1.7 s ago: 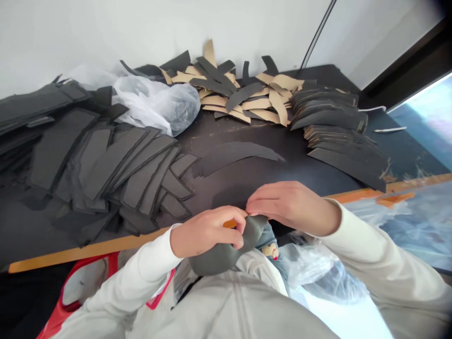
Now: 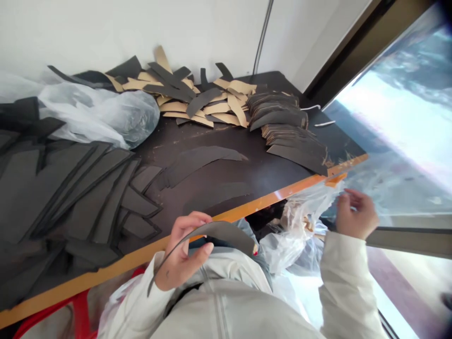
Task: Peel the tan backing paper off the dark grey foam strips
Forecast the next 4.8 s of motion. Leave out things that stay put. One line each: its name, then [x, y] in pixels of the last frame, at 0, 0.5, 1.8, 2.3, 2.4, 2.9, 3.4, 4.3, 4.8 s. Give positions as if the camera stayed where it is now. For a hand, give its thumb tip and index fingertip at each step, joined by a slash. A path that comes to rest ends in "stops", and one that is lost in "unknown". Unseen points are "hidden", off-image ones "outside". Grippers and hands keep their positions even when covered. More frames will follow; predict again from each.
dark grey foam strip: [206, 230] [218, 210] [210, 197] [211, 197] [211, 196] [211, 197] [202, 202] [205, 201] [217, 193]
left hand: [209, 242]/[203, 226] [202, 226]/[187, 200] [194, 201]/[197, 203] [195, 203]/[198, 204] [194, 203]/[198, 204] [194, 204]/[198, 205] [186, 206]/[182, 218] [200, 209]/[197, 196] [229, 223]/[212, 190]
right hand: [338, 195]/[338, 189] [238, 209]/[243, 198] [222, 187]/[224, 186] [222, 187]/[224, 186] [222, 187]/[224, 186] [225, 186]/[215, 184] [231, 185]/[209, 193] [225, 186]/[209, 190] [237, 175]/[236, 157]

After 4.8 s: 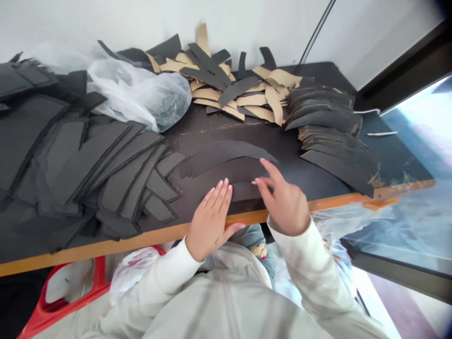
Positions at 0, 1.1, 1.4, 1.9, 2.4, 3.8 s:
dark grey foam strip: [239, 191] [257, 190] [256, 190] [257, 190] [256, 190] [213, 202]
curved black base piece: hidden [234, 196] [233, 196] [235, 196] [235, 195] [219, 200]
left hand: [246, 225]/[233, 187] [263, 219]/[256, 183] [265, 220]/[259, 185] [264, 220]/[265, 190] [259, 220]/[263, 191] [204, 199]/[212, 190]
right hand: [265, 176]/[267, 157] [270, 185]/[274, 193] [268, 186]/[274, 193] [268, 187]/[272, 194] [261, 206]/[262, 183] [232, 213]/[228, 189]

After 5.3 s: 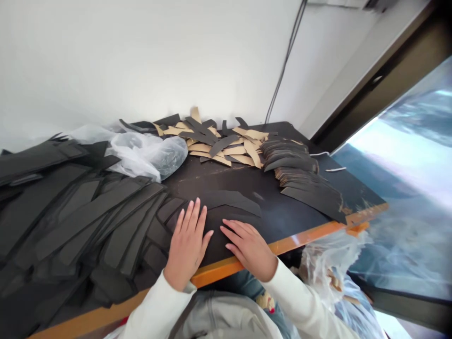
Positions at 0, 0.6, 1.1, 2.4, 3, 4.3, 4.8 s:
dark grey foam strip: [315, 202] [319, 202] [284, 234] [227, 240] [250, 233] [227, 336] [193, 297]
tan backing paper: hidden hidden hidden [211, 248] [221, 242] [250, 228] [370, 268]
curved black base piece: [215, 234] [231, 233] stops
left hand: [212, 232]/[209, 210] [212, 258]/[218, 232] [237, 244]/[236, 248] [202, 242]/[201, 257] [177, 247]/[174, 243] outside [210, 280]/[197, 277]
right hand: [229, 244]/[220, 232] [292, 193]/[292, 188] [252, 232]/[249, 236] [230, 239]/[233, 249] [264, 233]/[259, 240] [258, 221]/[260, 222] [359, 260]/[375, 270]

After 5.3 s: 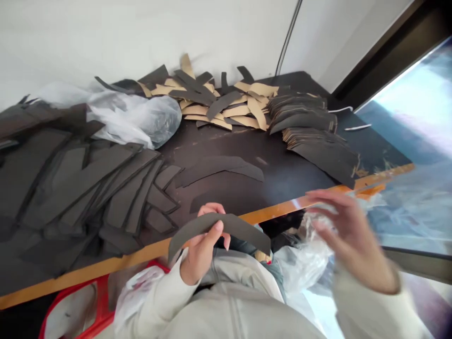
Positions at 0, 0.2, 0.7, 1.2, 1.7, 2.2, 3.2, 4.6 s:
dark grey foam strip: [218, 229] [228, 221] [223, 198] [223, 196] [222, 195] [222, 195] [214, 199] [238, 195]
curved black base piece: [226, 195] [226, 195] hidden hidden hidden hidden hidden [234, 199]
right hand: [311, 219]/[313, 199] [242, 224]/[246, 207] [245, 195]/[245, 187] [239, 189]/[238, 189] [239, 189]/[238, 189] [239, 190]/[237, 190] [241, 191]/[228, 190] [257, 188]/[263, 193]

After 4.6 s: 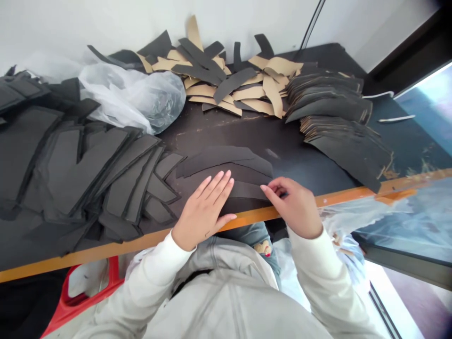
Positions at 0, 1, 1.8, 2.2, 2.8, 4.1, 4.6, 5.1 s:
dark grey foam strip: [243, 190] [249, 191] [231, 196] [205, 233] [66, 170] [81, 168] stops
dark grey foam strip: [347, 159] [347, 159] [347, 159] [347, 159] [347, 159] [345, 159] [287, 185] [267, 193]
curved black base piece: [239, 195] [230, 192] [228, 203] [194, 249] [37, 179] hidden hidden hidden
curved black base piece: hidden hidden [225, 157] [219, 154] [209, 157] [236, 196] stops
left hand: [238, 215]/[237, 182] [260, 223]/[255, 186] [227, 232]/[217, 200] [150, 255]/[168, 235] [51, 198]/[32, 177] [216, 222]/[221, 200] [238, 214]/[234, 190] [207, 199]/[206, 202]
right hand: [265, 185]/[271, 190] [263, 183]/[269, 190] [246, 208]/[241, 186] [231, 163]/[225, 149] [230, 160]/[226, 149] [368, 176]/[388, 179] [334, 205]/[348, 202] [209, 215]/[216, 209]

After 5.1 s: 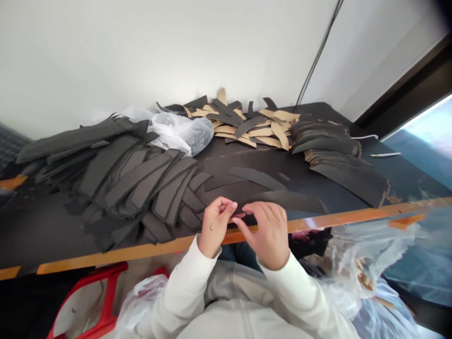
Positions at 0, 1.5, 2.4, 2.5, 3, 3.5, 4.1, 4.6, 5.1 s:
dark grey foam strip: [286, 201] [276, 222] [258, 249] [253, 254] [238, 218] [253, 219] [251, 204] [245, 198] [245, 200]
tan backing paper: hidden [247, 207] [276, 197] [310, 186] hidden hidden hidden hidden hidden
left hand: [239, 201]/[235, 208] [251, 222]/[246, 214] [248, 234]/[249, 248] [244, 240]/[237, 249] [233, 227]/[237, 222] [239, 219]/[254, 231] [233, 207]/[226, 210] [232, 199]/[226, 207] [231, 202]/[227, 207]
right hand: [239, 217]/[245, 212] [301, 248]/[273, 236] [285, 192]/[286, 197] [327, 191]/[327, 195] [395, 247]/[405, 246] [288, 230]/[292, 204] [270, 207]/[273, 199] [259, 198]/[263, 198] [259, 200]/[261, 200]

